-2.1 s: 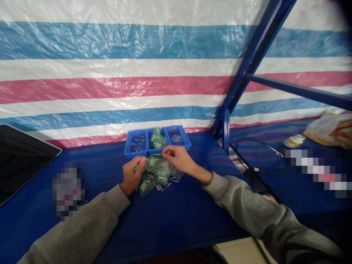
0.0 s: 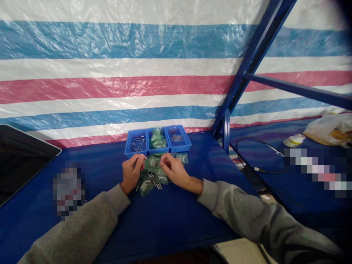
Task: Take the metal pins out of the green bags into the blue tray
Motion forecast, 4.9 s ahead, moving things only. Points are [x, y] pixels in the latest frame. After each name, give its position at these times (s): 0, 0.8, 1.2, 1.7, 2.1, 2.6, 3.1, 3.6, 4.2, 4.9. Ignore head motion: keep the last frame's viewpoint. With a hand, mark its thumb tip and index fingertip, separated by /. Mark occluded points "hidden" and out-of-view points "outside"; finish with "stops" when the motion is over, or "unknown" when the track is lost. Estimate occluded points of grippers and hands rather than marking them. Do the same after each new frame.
left hand: [143, 157]/[146, 161] [154, 166]/[155, 165] [157, 169]/[158, 166] stops

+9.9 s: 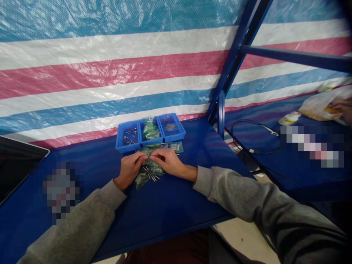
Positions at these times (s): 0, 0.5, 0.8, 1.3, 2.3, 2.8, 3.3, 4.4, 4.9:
metal pin: [148, 156] [138, 147] [128, 138] hidden hidden hidden hidden hidden hidden
metal pin: hidden hidden hidden hidden [149, 171] [152, 158] [152, 154] stops
left hand: [146, 157]/[146, 161] [134, 151]/[136, 151] [125, 143]/[125, 141] [129, 143]/[126, 136] [133, 147]/[135, 145] [140, 154]/[143, 149] [146, 157]/[147, 154] [146, 158]/[148, 156] [147, 159]/[147, 158]
right hand: [152, 158]/[152, 161] [155, 154]/[152, 157] [154, 155]/[152, 158] [153, 157]/[152, 158] [153, 178]/[154, 173] [155, 160]/[155, 163] [157, 154]/[158, 159] [155, 153]/[155, 156] [154, 153]/[157, 159]

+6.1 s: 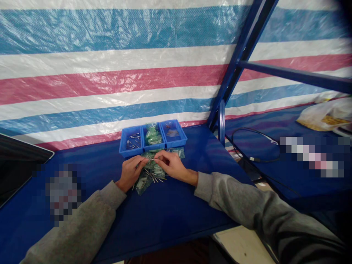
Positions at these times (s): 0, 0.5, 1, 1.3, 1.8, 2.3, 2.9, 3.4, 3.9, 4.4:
left hand: [147, 161]/[147, 164] [148, 163]/[148, 163] [146, 161]/[147, 161] [147, 163]/[148, 162] [147, 162]/[148, 161] [144, 161]/[145, 162] [146, 162]/[148, 158] stops
right hand: [156, 161]/[155, 160] [157, 159]/[156, 161] [156, 161]/[154, 160] [156, 160]/[155, 162] [156, 160]/[155, 163] [157, 159]/[158, 165] [157, 159]/[159, 166] [157, 159]/[158, 164] [155, 165]/[154, 165] [154, 168]/[153, 168]

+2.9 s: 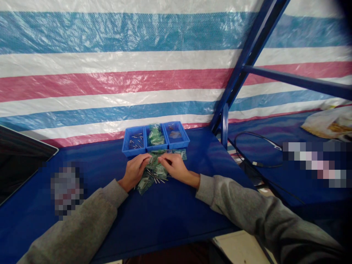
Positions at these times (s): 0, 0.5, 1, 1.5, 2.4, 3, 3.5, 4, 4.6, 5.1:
metal pin: [155, 157] [155, 157] [153, 162] stops
left hand: [148, 161]/[151, 158] [148, 161]/[151, 155] [150, 161]/[150, 157] [150, 162]/[151, 158] [152, 164]/[154, 160] [154, 165]/[156, 163] stops
right hand: [160, 159]/[161, 166] [160, 159]/[160, 164] [157, 165]/[156, 165] [156, 168]/[155, 168] stops

